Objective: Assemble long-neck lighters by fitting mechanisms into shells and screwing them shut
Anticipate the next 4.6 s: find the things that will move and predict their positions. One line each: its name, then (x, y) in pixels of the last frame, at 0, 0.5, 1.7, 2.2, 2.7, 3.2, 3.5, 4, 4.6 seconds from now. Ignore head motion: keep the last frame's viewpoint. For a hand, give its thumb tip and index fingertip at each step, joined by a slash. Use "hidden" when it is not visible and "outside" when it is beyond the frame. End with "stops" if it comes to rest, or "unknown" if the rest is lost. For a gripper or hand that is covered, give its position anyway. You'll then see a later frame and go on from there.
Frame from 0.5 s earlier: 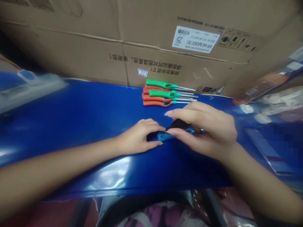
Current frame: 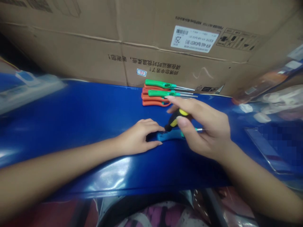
black and yellow screwdriver: (176, 119) (173, 121) (175, 117) (177, 116) (227, 83) hidden hidden hidden (228, 111)
blue long-neck lighter: (173, 134) (173, 134) (172, 134) (172, 134) (177, 133) (174, 132) (169, 110) (164, 88) (173, 91)
orange long-neck lighter: (158, 103) (158, 103) (158, 103) (158, 103) (158, 103) (158, 103) (158, 103) (158, 103) (175, 106)
green long-neck lighter: (162, 93) (162, 93) (162, 93) (162, 93) (162, 93) (162, 93) (162, 93) (162, 93) (189, 94)
green long-neck lighter: (160, 84) (160, 84) (160, 84) (160, 84) (160, 84) (160, 84) (160, 84) (160, 84) (179, 79)
left hand: (162, 143)/(166, 135) (162, 144)/(167, 134) (163, 143)/(167, 133) (162, 143)/(167, 133) (161, 140)/(168, 129) (166, 137)/(167, 129) (159, 111)/(158, 106) (154, 87)/(153, 83) (170, 92)/(169, 85)
right hand: (176, 120)/(165, 102) (176, 124)/(161, 108) (169, 121)/(167, 111) (169, 121)/(170, 113) (214, 85)/(220, 81) (215, 111)/(209, 107) (215, 107)/(211, 105) (205, 100)/(201, 101) (184, 108)/(183, 97)

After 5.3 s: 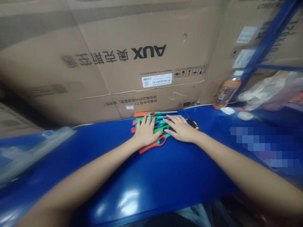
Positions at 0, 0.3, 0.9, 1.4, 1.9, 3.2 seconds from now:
blue long-neck lighter: (156, 125) (158, 128) (154, 132) (154, 130) (153, 136) (155, 142)
orange long-neck lighter: (154, 144) (156, 150) (159, 164) stops
green long-neck lighter: (158, 132) (159, 136) (161, 146) (161, 149) stops
orange long-neck lighter: hidden hidden (157, 138) (157, 137) (153, 146) (155, 153)
red-orange long-neck lighter: (144, 129) (144, 129) (143, 129) (143, 129) (148, 131) (150, 135)
green long-neck lighter: (150, 120) (150, 122) (149, 121) (151, 121) (149, 125) (152, 127)
left hand: (162, 130)/(155, 118) (166, 135)/(156, 120) (169, 145)/(157, 127) (162, 137)/(152, 121) (158, 138)/(149, 124) (151, 124)/(144, 116)
right hand: (165, 131)/(163, 120) (168, 136)/(163, 120) (163, 140)/(160, 126) (162, 139)/(160, 124) (162, 135)/(160, 124) (162, 136)/(161, 123)

